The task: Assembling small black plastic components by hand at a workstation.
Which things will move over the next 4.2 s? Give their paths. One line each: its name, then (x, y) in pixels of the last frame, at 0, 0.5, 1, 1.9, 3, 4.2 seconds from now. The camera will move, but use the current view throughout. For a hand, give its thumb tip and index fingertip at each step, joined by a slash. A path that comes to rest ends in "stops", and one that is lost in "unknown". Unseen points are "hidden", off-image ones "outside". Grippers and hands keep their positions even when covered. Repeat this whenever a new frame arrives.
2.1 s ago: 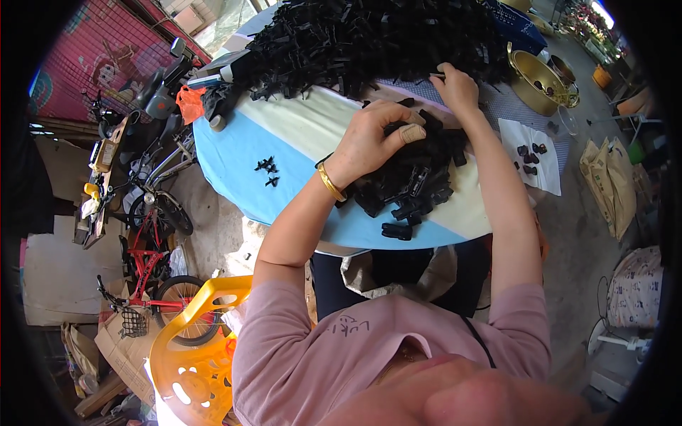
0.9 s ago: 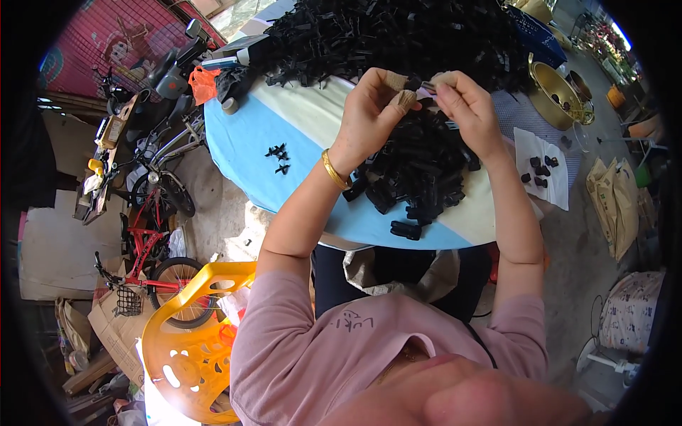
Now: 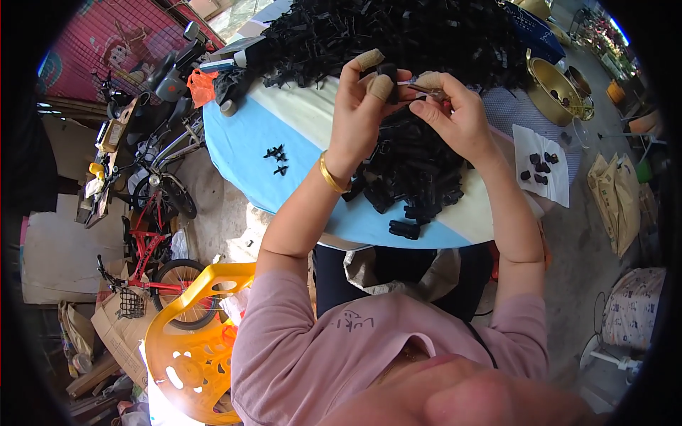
small blue-handled trimming knife: (426, 91) (439, 93) (421, 97) (440, 115) (426, 103) (420, 98)
black plastic clip: (388, 81) (416, 95) (401, 92) (402, 101) hidden hidden
black plastic clip: hidden hidden hidden hidden (418, 92) (400, 91)
left hand: (388, 80)/(392, 67) (413, 105)/(420, 78) (417, 108)/(408, 82) (411, 108)/(409, 90) (428, 134)/(425, 71) (415, 104)/(406, 84)
right hand: (420, 98)/(418, 93) (420, 105)/(424, 98) (425, 96)/(414, 94) (436, 88)/(431, 88) (406, 109)/(410, 108) (423, 98)/(415, 96)

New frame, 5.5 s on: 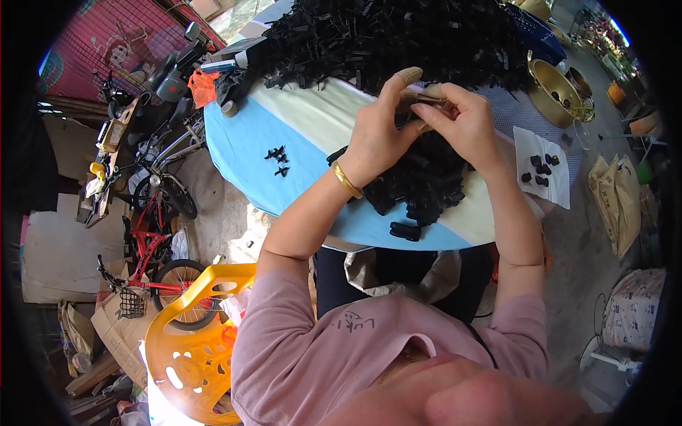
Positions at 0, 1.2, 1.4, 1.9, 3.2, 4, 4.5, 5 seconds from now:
small blue-handled trimming knife: (430, 99) (425, 100) (427, 104) (493, 92) (422, 100) (419, 100) (420, 102) (433, 100)
black plastic clip: (403, 113) (411, 91) (410, 97) hidden hidden hidden hidden hidden
black plastic clip: hidden hidden hidden hidden (404, 99) (402, 92) (396, 101) (407, 114)
left hand: (431, 125)/(418, 70) (417, 107)/(413, 88) (419, 110)/(411, 92) (432, 126)/(426, 98) (421, 117)/(405, 84) (411, 106)/(404, 81) (413, 109)/(406, 91) (424, 121)/(412, 69)
right hand: (424, 108)/(425, 97) (426, 100)/(422, 102) (427, 102)/(423, 105) (473, 78)/(475, 76) (426, 106)/(420, 98) (424, 103)/(420, 97) (424, 105)/(422, 105) (421, 108)/(423, 92)

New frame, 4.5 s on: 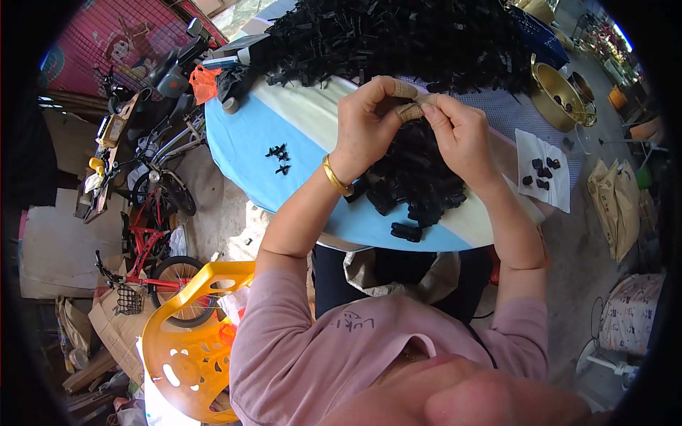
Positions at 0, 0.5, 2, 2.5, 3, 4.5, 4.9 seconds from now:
small blue-handled trimming knife: (424, 103) (437, 101) (431, 102) (493, 82) (448, 96) (424, 101) (427, 99)
black plastic clip: (401, 101) (411, 115) (418, 98) hidden hidden hidden hidden
black plastic clip: hidden hidden hidden hidden (439, 91) (407, 96) (410, 96)
left hand: (417, 110)/(410, 92) (428, 122)/(417, 70) (419, 111)/(417, 90) (434, 132)/(434, 107) (425, 118)/(423, 99) (419, 109)/(414, 88) (423, 110)/(413, 78)
right hand: (429, 106)/(426, 106) (425, 109)/(427, 93) (434, 105)/(430, 108) (474, 73)/(476, 66) (451, 95)/(455, 90) (426, 102)/(423, 101) (432, 98)/(425, 95)

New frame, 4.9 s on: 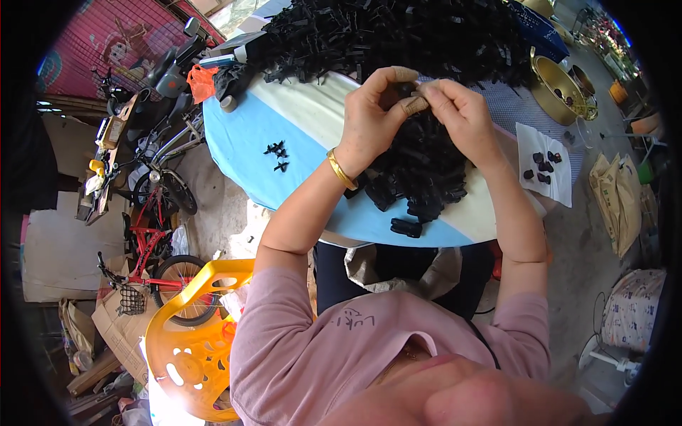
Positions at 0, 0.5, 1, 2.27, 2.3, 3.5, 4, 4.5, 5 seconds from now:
small blue-handled trimming knife: (423, 93) (467, 94) (451, 110) (482, 80) (480, 83) (428, 88) (425, 90) (441, 94) (437, 96)
black plastic clip: (406, 89) (441, 92) (423, 107) hidden hidden hidden hidden hidden hidden
black plastic clip: hidden hidden hidden hidden hidden (409, 78) (410, 86) (398, 81) (416, 98)
left hand: (419, 104)/(408, 72) (418, 121)/(420, 83) (423, 116)/(419, 108) (431, 142)/(434, 118) (431, 142)/(434, 119) (413, 96)/(402, 63) (411, 98)/(406, 80) (383, 72)/(398, 57) (427, 120)/(428, 75)
right hand: (428, 91)/(421, 88) (448, 86)/(442, 75) (434, 102)/(426, 94) (480, 83)/(484, 80) (480, 85)/(483, 83) (433, 84)/(423, 88) (424, 92)/(423, 101) (431, 98)/(432, 89) (422, 108)/(423, 98)

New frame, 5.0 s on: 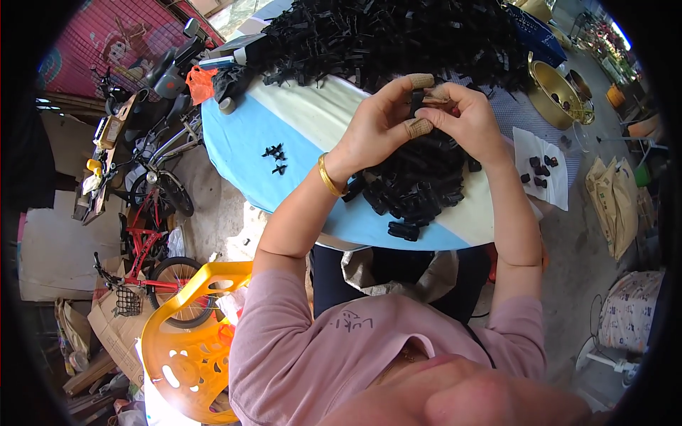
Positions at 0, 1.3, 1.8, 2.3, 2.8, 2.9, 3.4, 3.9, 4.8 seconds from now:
small blue-handled trimming knife: (437, 101) (447, 79) (424, 98) (439, 81) (431, 107) (429, 105) (423, 98) (428, 88) (445, 102)
black plastic clip: hidden hidden (402, 98) (422, 75) (415, 103) (410, 96) (405, 89) (403, 92) (422, 111)
left hand: (427, 124)/(429, 80) (422, 130)/(426, 88) (397, 102)/(405, 88) (399, 83)/(408, 73) (412, 127)/(429, 82) (415, 119)/(420, 77) (415, 106)/(413, 75) (419, 104)/(411, 76) (422, 117)/(412, 114)
right hand: (422, 112)/(423, 102) (441, 82)/(439, 75) (420, 105)/(423, 98) (425, 90)/(427, 82) (417, 115)/(410, 114) (413, 111)/(409, 109) (427, 100)/(420, 104) (427, 93)/(424, 85) (431, 109)/(422, 101)

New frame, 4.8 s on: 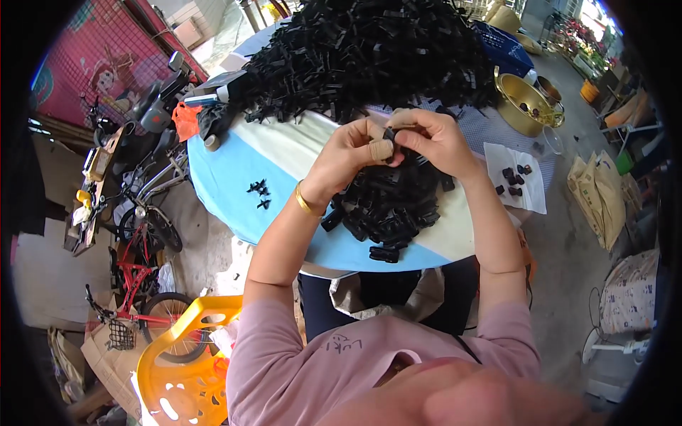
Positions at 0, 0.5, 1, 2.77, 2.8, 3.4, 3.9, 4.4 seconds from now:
small blue-handled trimming knife: (411, 130) (394, 125) (436, 117) (393, 122) (395, 118) (421, 144) (395, 128) (394, 129)
black plastic clip: (390, 142) (380, 125) hidden hidden hidden hidden hidden hidden
black plastic clip: hidden hidden hidden (375, 123) (375, 123) (399, 148) (383, 123) (376, 135)
left hand: (391, 147)/(382, 145) (386, 138)/(381, 118) (389, 142)/(384, 118) (385, 133)/(375, 106) (385, 133)/(374, 104) (386, 153)/(387, 139) (385, 134)/(378, 121) (384, 137)/(379, 119)
right hand: (398, 138)/(390, 132) (396, 129)/(393, 134) (426, 108)/(431, 103) (393, 123)/(387, 120) (394, 123)/(391, 117) (404, 139)/(399, 133) (401, 127)/(396, 131) (395, 131)/(395, 137)

